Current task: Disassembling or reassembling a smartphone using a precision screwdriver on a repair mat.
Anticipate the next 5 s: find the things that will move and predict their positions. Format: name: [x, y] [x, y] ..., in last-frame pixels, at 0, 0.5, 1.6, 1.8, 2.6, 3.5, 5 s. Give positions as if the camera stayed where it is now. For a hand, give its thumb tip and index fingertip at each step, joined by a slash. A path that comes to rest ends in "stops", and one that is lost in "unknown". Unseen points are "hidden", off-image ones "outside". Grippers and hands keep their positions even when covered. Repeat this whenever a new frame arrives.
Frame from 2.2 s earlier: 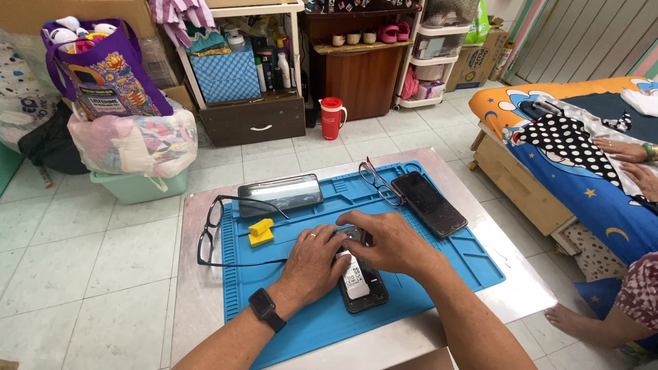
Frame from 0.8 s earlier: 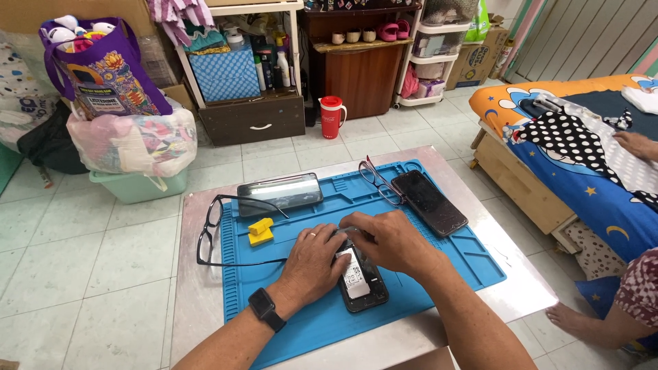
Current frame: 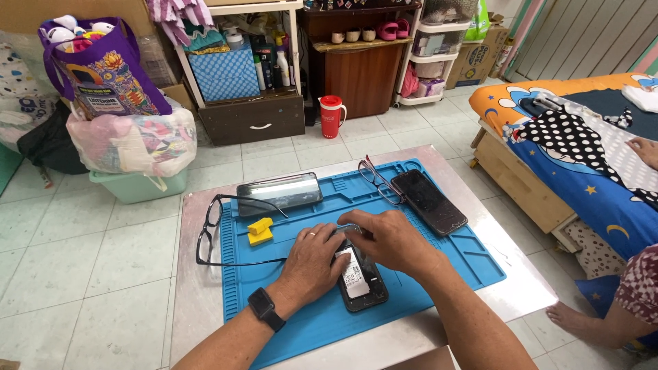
right hand: [348, 233]/[340, 224] [355, 241]/[338, 236] [356, 239]/[335, 228] [349, 234]/[342, 224] [351, 239]/[340, 225] [352, 237]/[338, 233] [344, 238]/[341, 242]

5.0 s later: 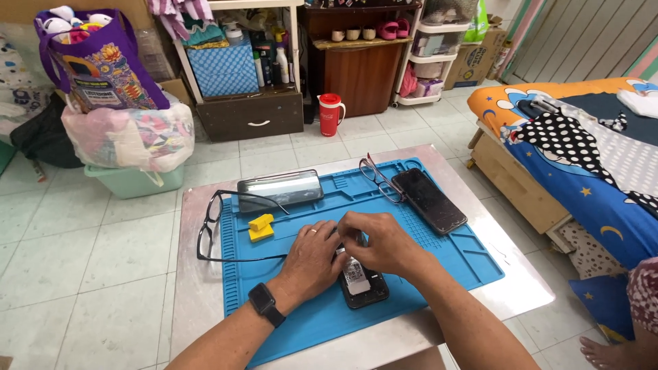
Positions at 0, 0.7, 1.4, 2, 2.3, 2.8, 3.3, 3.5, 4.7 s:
dark precision screwdriver: [359, 238] [361, 240] [356, 231] [359, 236] [362, 233] [366, 230] [370, 226] [373, 235] [375, 240]
left hand: [349, 251]/[342, 243] [348, 250]/[345, 241] [350, 251]/[346, 240] [348, 251]/[343, 249] [349, 253]/[341, 246] [349, 252]/[352, 229] [343, 246]/[347, 233] [346, 233]/[343, 222] [341, 236]/[338, 216]
right hand: [345, 235]/[343, 239] [343, 238]/[343, 239] [342, 231]/[330, 221] [334, 232]/[332, 236] [341, 221]/[332, 216] [339, 228]/[329, 215] [351, 228]/[348, 207] [366, 223]/[358, 209] [371, 219]/[363, 216]

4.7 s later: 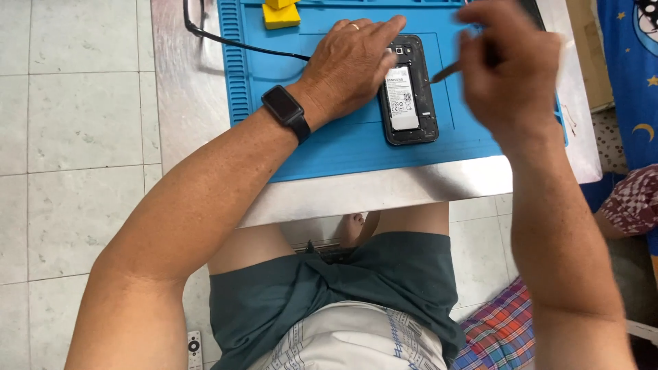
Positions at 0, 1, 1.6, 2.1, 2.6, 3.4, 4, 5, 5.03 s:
dark precision screwdriver: [458, 67] [459, 70] [461, 64] [441, 68] [434, 68] hidden hidden hidden hidden
left hand: [393, 57]/[400, 23] [401, 80]/[401, 42] [401, 81]/[400, 44] [400, 80]/[400, 44] [392, 94]/[395, 54] [402, 77]/[399, 44] [398, 76]/[396, 47] [397, 81]/[390, 36] [398, 81]/[390, 37]
right hand: [466, 31]/[459, 21] [488, 41]/[473, 42] [481, 24]/[481, 15] [464, 11]/[456, 5] [454, 5]/[442, 36] [456, 35]/outside [441, 23]/[436, 10] [450, 28]/[435, 3] [450, 27]/[435, 3]

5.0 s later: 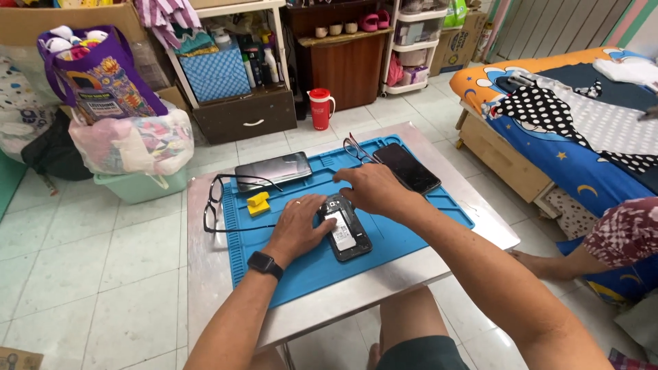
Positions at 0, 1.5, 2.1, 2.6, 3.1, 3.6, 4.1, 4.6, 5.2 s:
right hand: [347, 186]/[335, 178] [346, 191]/[323, 179] [342, 192]/[322, 187] [342, 190]/[343, 195] [348, 192]/[352, 195] [346, 190]/[336, 184] [346, 186]/[331, 178] stops

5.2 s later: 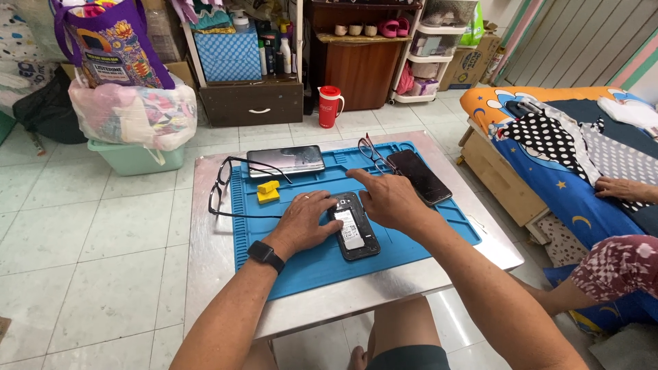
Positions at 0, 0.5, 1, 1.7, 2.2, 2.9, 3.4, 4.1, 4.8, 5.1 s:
dark precision screwdriver: hidden [365, 206] [365, 206] [363, 205] [363, 205] [363, 204] [369, 201] [366, 195] [367, 186] [360, 178]
right hand: [364, 190]/[348, 173] [366, 185]/[350, 171] [362, 189]/[348, 175] [360, 184]/[354, 178] [363, 188]/[347, 174] [360, 180]/[358, 173] [369, 188]/[355, 164] [363, 185]/[358, 165] [360, 192]/[352, 163] [351, 179]/[351, 174]

